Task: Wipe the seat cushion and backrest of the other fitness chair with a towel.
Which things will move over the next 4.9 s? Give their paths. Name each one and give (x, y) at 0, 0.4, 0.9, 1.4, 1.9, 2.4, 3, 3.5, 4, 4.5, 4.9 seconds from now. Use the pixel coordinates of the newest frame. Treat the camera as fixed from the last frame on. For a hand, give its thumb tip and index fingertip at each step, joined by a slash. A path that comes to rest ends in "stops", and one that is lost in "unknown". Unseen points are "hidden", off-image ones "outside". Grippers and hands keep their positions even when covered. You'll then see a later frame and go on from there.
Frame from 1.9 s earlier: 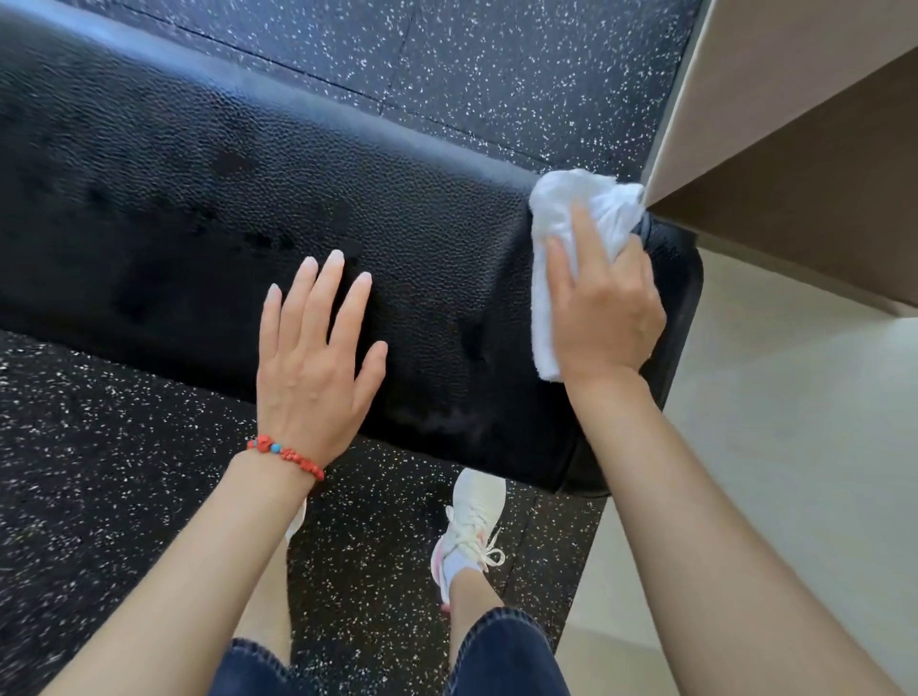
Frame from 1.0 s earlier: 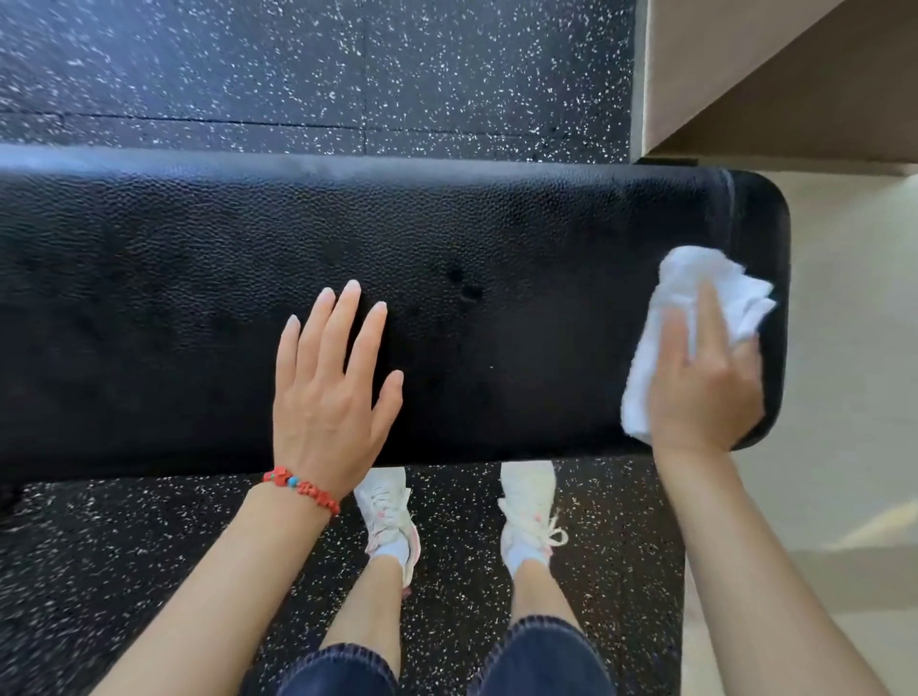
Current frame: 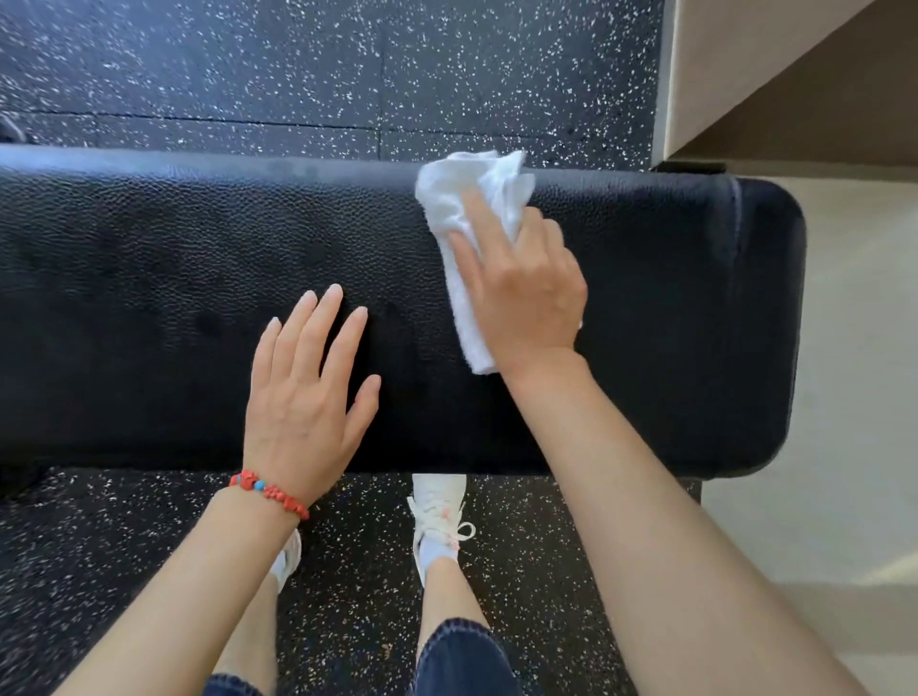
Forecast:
white towel: (470, 230) (361, 242) (423, 277) (446, 353) (367, 370) (325, 312) (149, 264) (44, 241) (77, 280) (11, 345) outside
left hand: (367, 364)/(351, 305) (317, 344)/(298, 286) (253, 354)/(232, 293) (181, 414)/(179, 348) (182, 412)/(179, 348) (74, 390)/(52, 333) (74, 392)/(54, 334) outside outside outside outside
right hand: (467, 219)/(487, 201) (373, 227)/(394, 212) (390, 267)/(423, 252) (424, 339)/(466, 315) (329, 359)/(365, 339) (290, 305)/(325, 281) (128, 263)/(160, 236) (18, 235)/(73, 213) (31, 278)/(91, 263) outside/(24, 313) outside

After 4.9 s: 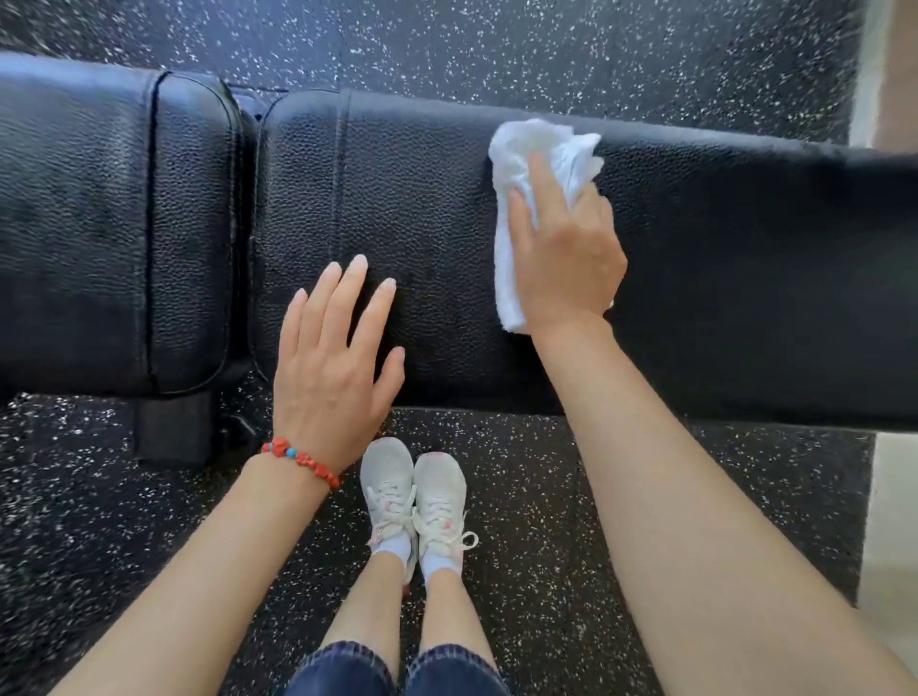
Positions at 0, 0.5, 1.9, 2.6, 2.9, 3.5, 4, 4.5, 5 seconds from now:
white towel: (536, 194) (453, 272) (291, 151) (165, 161) (107, 234) (8, 280) outside outside outside
left hand: (389, 338)/(378, 279) (362, 332)/(346, 273) (120, 327)/(101, 267) (25, 341)/(3, 279) (26, 338)/(1, 276) outside outside outside outside
right hand: (519, 186)/(534, 173) (438, 258)/(457, 233) (258, 116)/(307, 115) (130, 150)/(167, 125) (75, 224)/(115, 193) outside/(5, 242) outside outside outside

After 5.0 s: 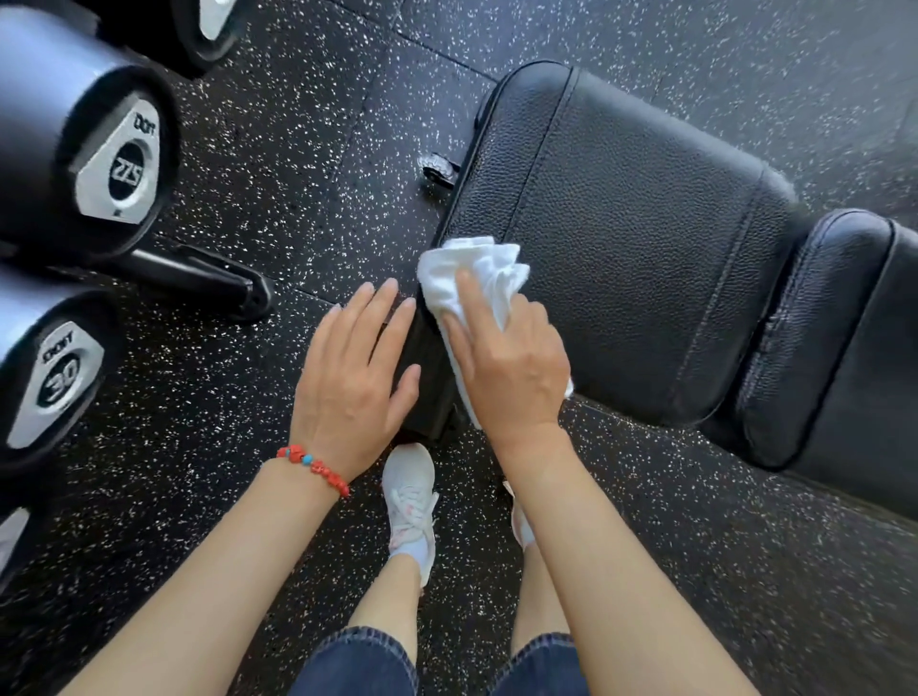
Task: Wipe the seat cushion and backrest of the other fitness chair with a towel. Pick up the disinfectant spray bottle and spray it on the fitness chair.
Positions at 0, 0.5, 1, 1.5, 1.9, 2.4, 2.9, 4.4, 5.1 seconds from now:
white towel: (468, 299) (673, 360) (708, 395) outside hidden hidden hidden hidden hidden
left hand: (408, 351)/(398, 295) (507, 340)/(512, 284) (517, 365)/(518, 289) (679, 538)/(603, 318) unknown
right hand: (457, 300)/(476, 273) (671, 347)/(687, 333) (697, 374)/(714, 344) outside unknown

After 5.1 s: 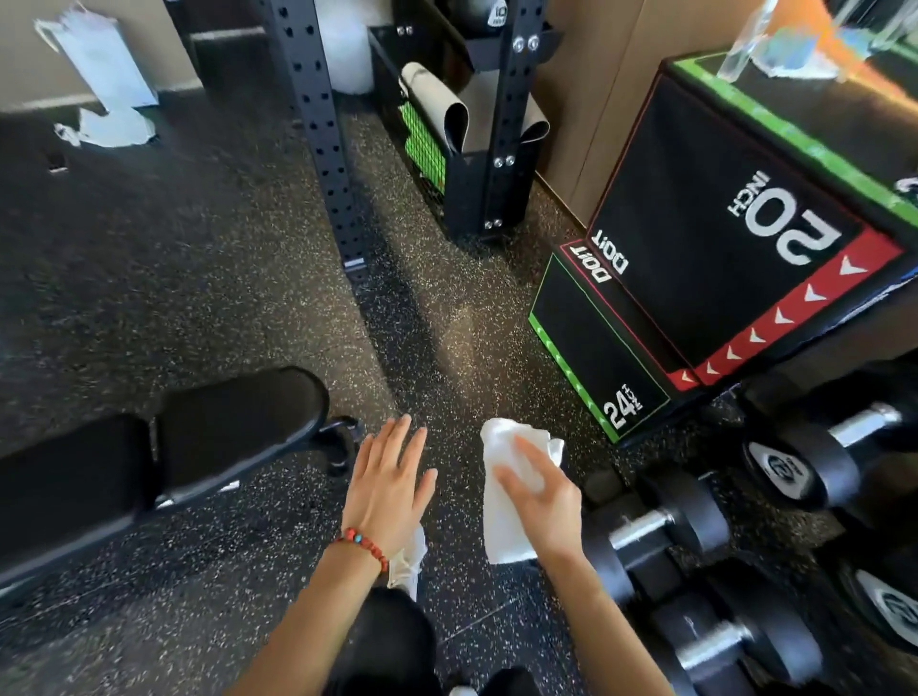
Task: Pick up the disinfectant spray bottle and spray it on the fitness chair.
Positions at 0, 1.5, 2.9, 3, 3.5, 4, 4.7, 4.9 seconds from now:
white towel: (514, 482) (621, 136) (759, 82) (754, 75) (661, 61) (595, 71) (509, 130) (464, 158)
clear spray bottle: (742, 49) (742, 49) (742, 45) (734, 27) (617, 52) (541, 88) (475, 169) (434, 208)
left hand: (432, 461)/(417, 449) (579, 125)/(575, 126) (763, 29)/(754, 29) (758, 5)/(747, 12) (635, 19)/(631, 35) (546, 58)/(551, 64) (446, 125)/(474, 145) (400, 153)/(427, 191)
right hand: (498, 467)/(515, 438) (620, 122)/(637, 121) (763, 71)/(785, 64) (758, 65)/(779, 57) (662, 50)/(677, 43) (590, 59)/(596, 54) (497, 125)/(491, 112) (451, 155)/(443, 141)

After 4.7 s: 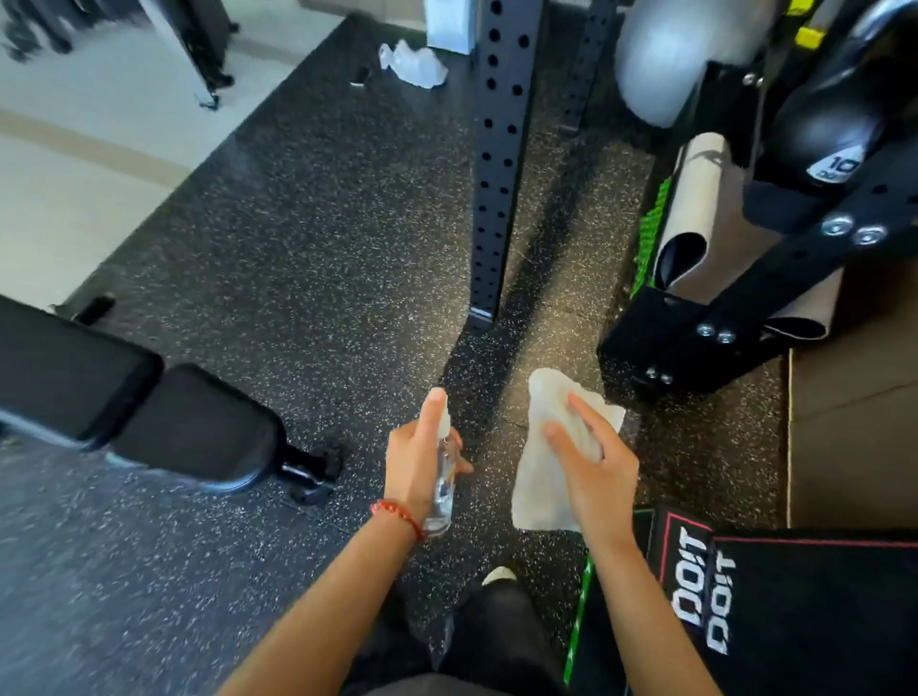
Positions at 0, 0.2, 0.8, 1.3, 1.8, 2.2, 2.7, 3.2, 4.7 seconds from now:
white towel: (559, 445) (432, 450) (173, 464) (161, 414) (109, 390) outside outside outside outside
clear spray bottle: (442, 471) (276, 501) (9, 536) (35, 505) outside outside outside outside outside
left hand: (440, 390)/(461, 445) (306, 408)/(332, 462) (67, 451)/(101, 495) (65, 455)/(96, 482) outside/(4, 467) outside outside outside outside
right hand: (544, 426)/(562, 395) (416, 433)/(431, 400) (156, 451)/(170, 419) (142, 403)/(153, 379) (89, 382)/(97, 359) outside outside outside outside

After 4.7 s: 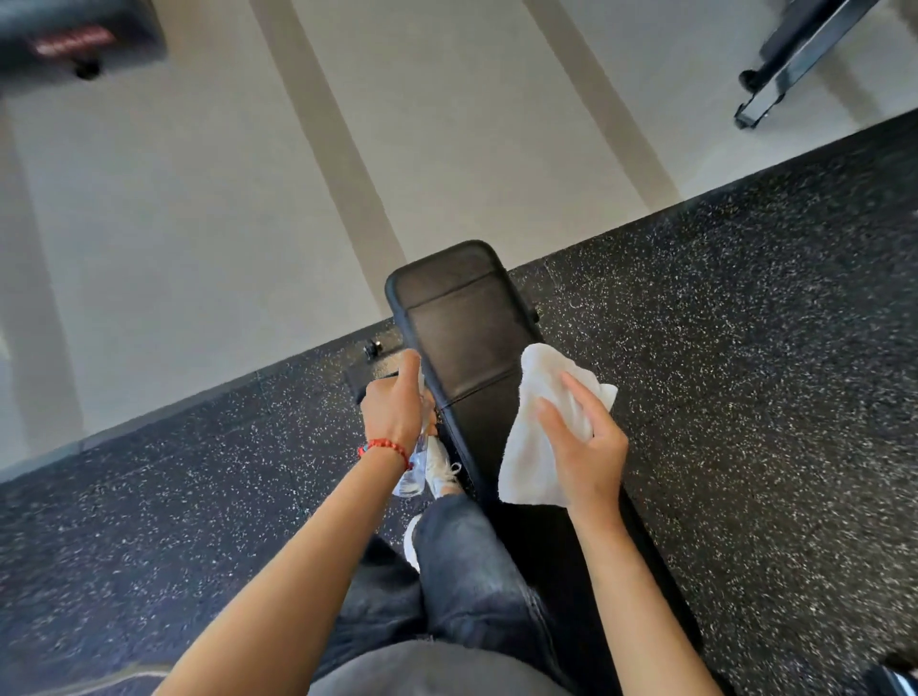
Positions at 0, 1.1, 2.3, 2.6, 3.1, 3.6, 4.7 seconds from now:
white towel: (548, 422) outside outside outside outside outside outside
clear spray bottle: (419, 438) outside outside outside outside outside outside
left hand: (414, 351)/(429, 396) outside outside outside outside outside outside
right hand: (539, 399)/(556, 372) outside outside outside outside outside outside

